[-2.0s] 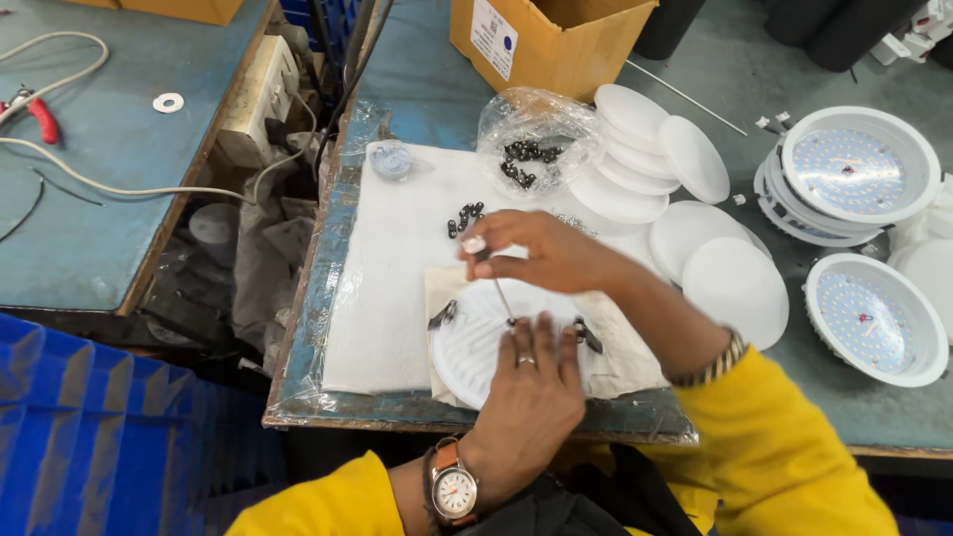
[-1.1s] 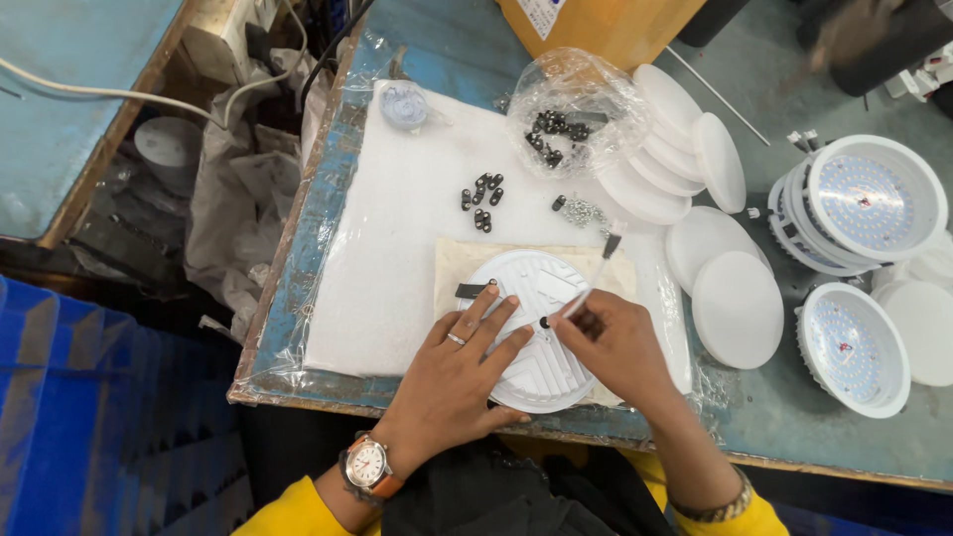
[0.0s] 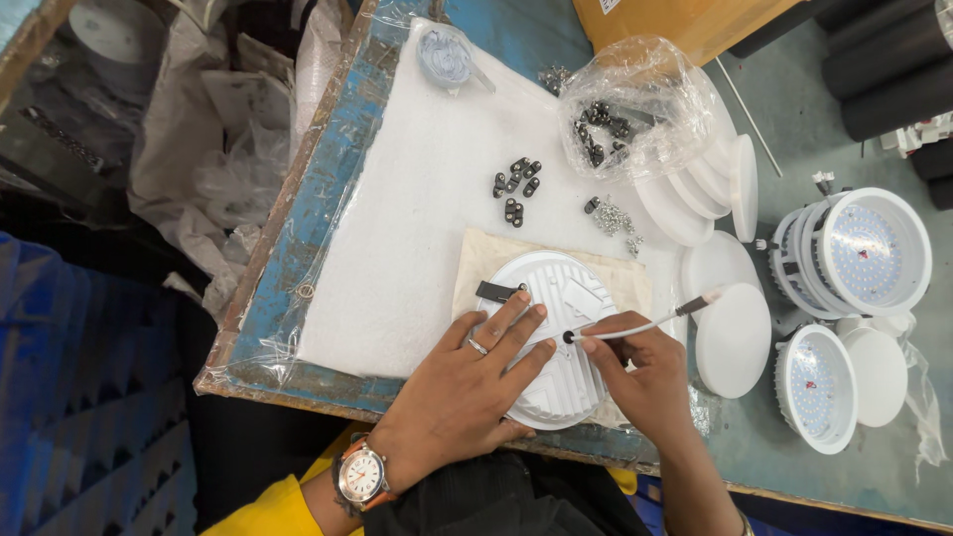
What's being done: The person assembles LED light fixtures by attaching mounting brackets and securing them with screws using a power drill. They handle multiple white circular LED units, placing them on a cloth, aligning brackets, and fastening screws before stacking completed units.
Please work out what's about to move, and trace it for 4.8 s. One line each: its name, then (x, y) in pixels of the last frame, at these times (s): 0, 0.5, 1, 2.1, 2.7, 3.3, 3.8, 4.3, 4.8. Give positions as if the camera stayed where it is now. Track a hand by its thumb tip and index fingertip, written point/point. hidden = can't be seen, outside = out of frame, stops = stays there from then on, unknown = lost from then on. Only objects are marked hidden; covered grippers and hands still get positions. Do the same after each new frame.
small black cable clamp: hidden hidden hidden hidden hidden hidden hidden (520, 173) (534, 229)
left hand: (533, 433)/(547, 344) (536, 426)/(550, 343) (522, 425)/(545, 344) (525, 425)/(544, 345) (533, 423)/(555, 349) (532, 422)/(556, 351) (522, 427)/(561, 350) (507, 414)/(541, 353) (506, 417)/(540, 361)
right hand: (585, 343)/(586, 335) (586, 344)/(597, 334) (587, 334)/(587, 328) (581, 338)/(580, 331) (598, 342)/(602, 337) (589, 337)/(593, 335) (547, 400)/(552, 370) (526, 180)/(515, 169) (562, 252)/(564, 247)

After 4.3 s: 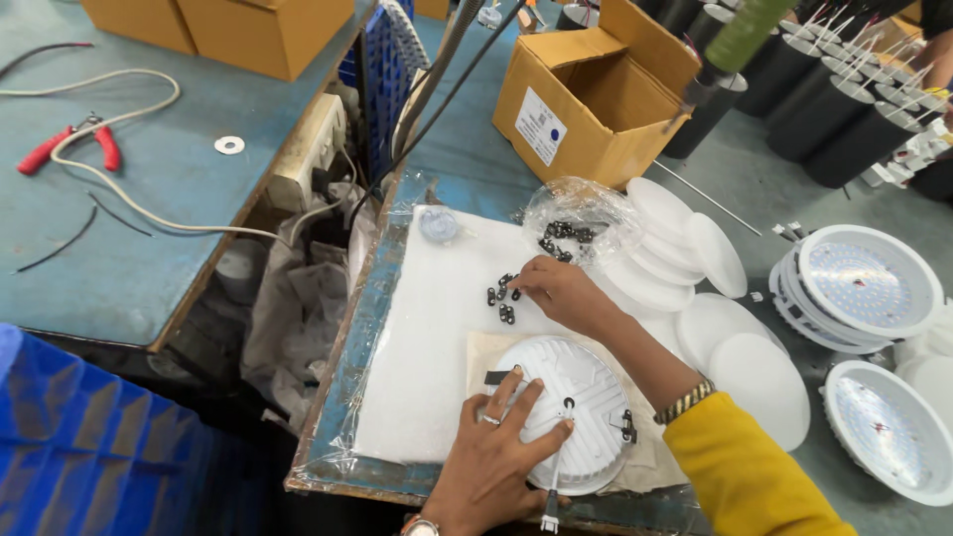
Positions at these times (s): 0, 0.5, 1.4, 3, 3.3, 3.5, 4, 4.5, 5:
green electric screwdriver: (737, 42) (737, 42) hidden hidden hidden (828, 329) (813, 343) (813, 344) (806, 349)
small black cable clamp: (514, 284) (533, 323) (576, 409) stops
left hand: (549, 501)/(564, 431) (547, 503)/(563, 438) (566, 480)/(572, 427) (567, 413)/(560, 414) (570, 410)/(565, 411) (568, 410)/(569, 413) (564, 410)/(567, 413) (578, 430)/(567, 412) (592, 444)/(568, 409)
right hand: (520, 289)/(508, 283) (554, 337)/(556, 332) (585, 416)/(577, 402) unknown

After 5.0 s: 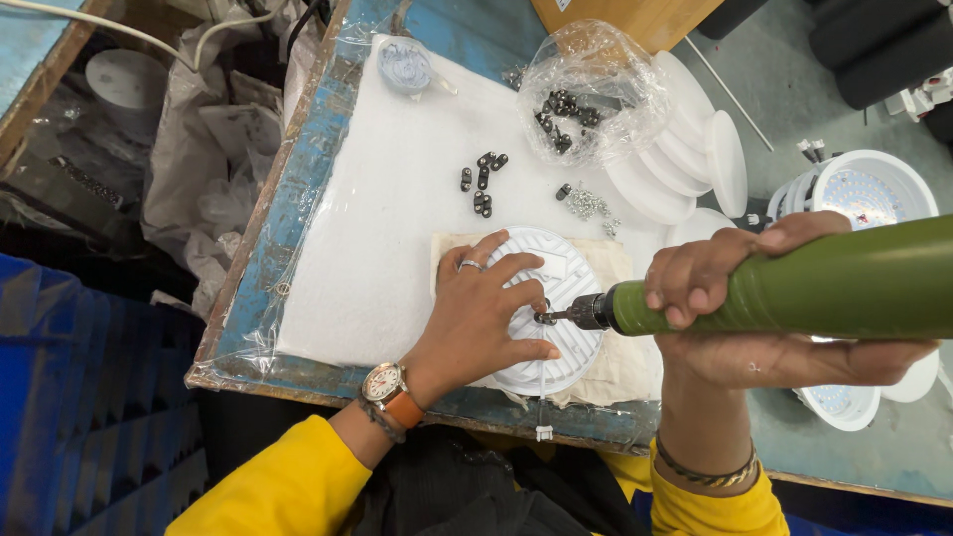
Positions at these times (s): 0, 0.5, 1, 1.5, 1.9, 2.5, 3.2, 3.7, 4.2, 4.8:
green electric screwdriver: (789, 286) (744, 299) (766, 286) (793, 281) (779, 308) (780, 291) hidden hidden hidden outside
left hand: (550, 358)/(531, 319) (553, 365)/(538, 319) (551, 365)/(534, 315) (547, 363)/(532, 307) (542, 369)/(533, 310) (528, 321)/(534, 316) (115, 202)/(122, 220) (13, 318)/(20, 325) (200, 239)/(192, 243) (639, 372)/(637, 334)
right hand: (946, 367)/(761, 267) (872, 352)/(743, 279) (931, 366)/(731, 268) (934, 358)/(746, 272) (910, 388)/(720, 289) (882, 285)/(795, 244) (500, 326)/(507, 273) (711, 280)/(725, 262) (818, 378)/(870, 388) (820, 430)/(835, 427)

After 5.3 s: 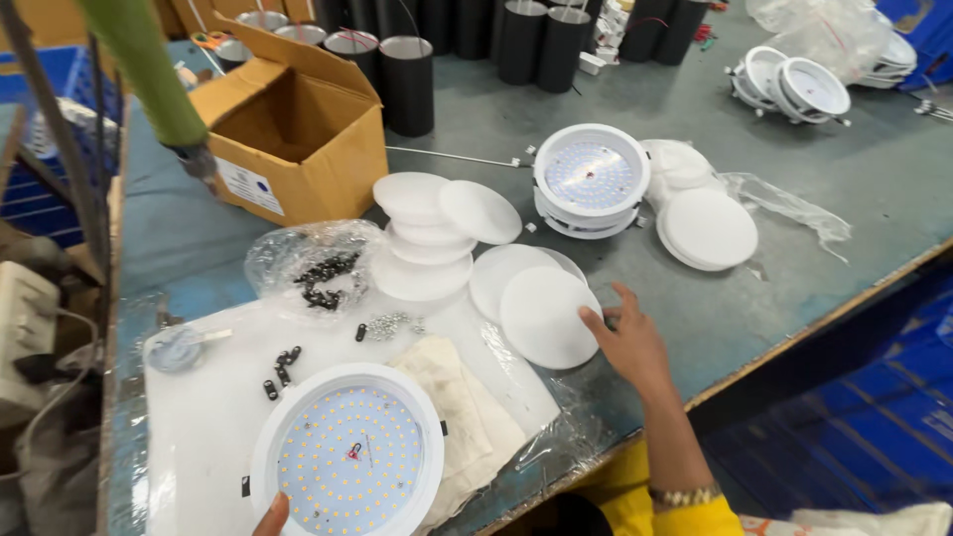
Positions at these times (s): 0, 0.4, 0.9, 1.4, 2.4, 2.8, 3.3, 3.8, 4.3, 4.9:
white round LED fixture: (348, 454) (354, 461) (354, 453) (347, 463) (347, 465) (345, 465) (357, 424) (301, 463) (383, 403) (371, 404)
white diffuser disc: (551, 316) (533, 325) (599, 409) (567, 414) (601, 364) (813, 374) (568, 456) (442, 435) (389, 425) (376, 417)
left hand: (297, 441)/(320, 410) (292, 464)/(319, 430) (280, 475)/(311, 440) (250, 500)/(285, 457) (254, 490)/(282, 461) (259, 471)/(288, 452) (269, 447)/(299, 438) (345, 450)/(384, 400) (409, 430)/(388, 396) (399, 400)/(371, 372)
right hand: (580, 316)/(616, 283) (549, 332)/(582, 282) (678, 421)/(679, 394) (646, 439)/(641, 418) (653, 406)/(658, 391) (764, 418)/(763, 392) (620, 478)/(607, 448) (503, 426)/(497, 404) (500, 407)/(517, 360) (483, 401)/(496, 359)

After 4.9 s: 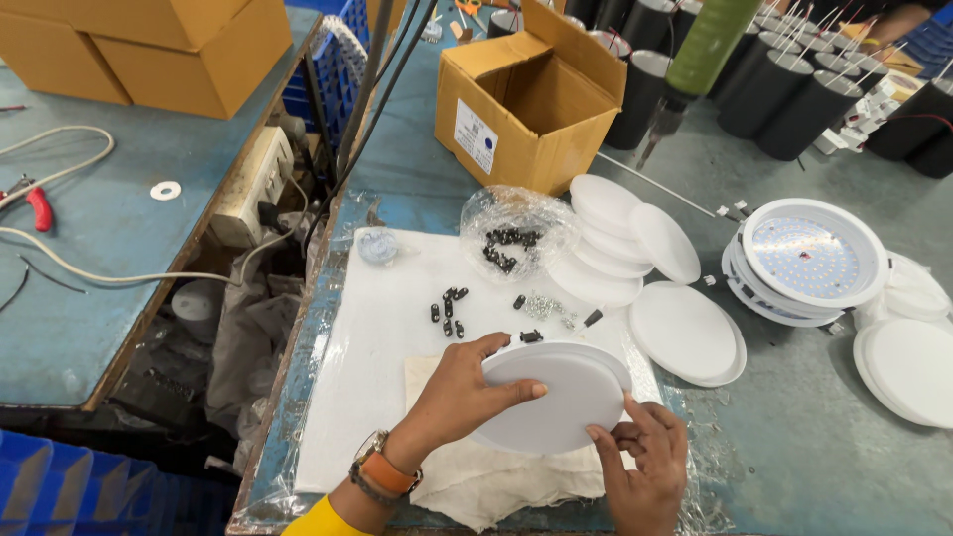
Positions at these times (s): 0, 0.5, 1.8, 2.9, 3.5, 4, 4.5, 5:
white round LED fixture: (551, 387) (540, 380) (420, 442) (434, 458) (433, 458) (455, 410) (521, 434) (542, 456)
white diffuser disc: (545, 399) (540, 382) (419, 445) (433, 461) (432, 461) (454, 415) hidden hidden
cream cloth: (506, 439) (506, 439) (531, 419) (523, 434) (517, 432) (550, 431) (523, 408) (523, 408)
left hand: (544, 391)/(515, 353) (540, 360)/(526, 345) (481, 419)/(460, 396) (490, 435)/(473, 411) (488, 435)/(466, 412) (485, 387)/(460, 364) (509, 465)/(491, 411) (542, 482)/(540, 384)
right hand: (596, 431)/(627, 398) (583, 402)/(596, 379) (589, 431)/(593, 426) (541, 427)/(536, 415) (523, 405)/(521, 410) (609, 417)/(615, 390) (613, 434)/(613, 417) (547, 508)/(559, 429)

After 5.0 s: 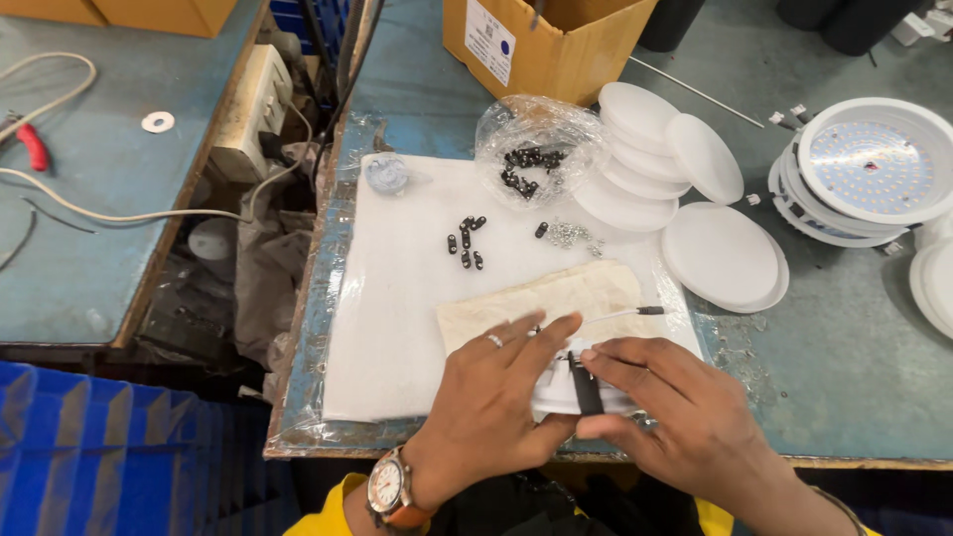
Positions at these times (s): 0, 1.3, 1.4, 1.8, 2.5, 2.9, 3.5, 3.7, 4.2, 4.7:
white round LED fixture: (573, 384) (555, 393) (557, 392) (548, 389) (539, 385) (545, 376) (552, 387) (551, 387) (560, 381) (566, 376)
left hand: (572, 408)/(571, 312) (553, 418)/(539, 323) (557, 420)/(541, 325) (554, 421)/(556, 336) (549, 418)/(534, 334) (543, 407)/(529, 327) (557, 424)/(566, 352) (569, 428)/(579, 357) (576, 414)/(585, 345) (585, 411)/(593, 332)
right hand: (579, 433)/(591, 357) (577, 398)/(575, 361) (581, 397)/(578, 364) (565, 412)/(576, 370) (565, 412)/(568, 366) (758, 347)/(749, 270) (656, 347)/(604, 313) (666, 292)/(649, 262) (612, 247)/(609, 241) (670, 292)/(665, 290)

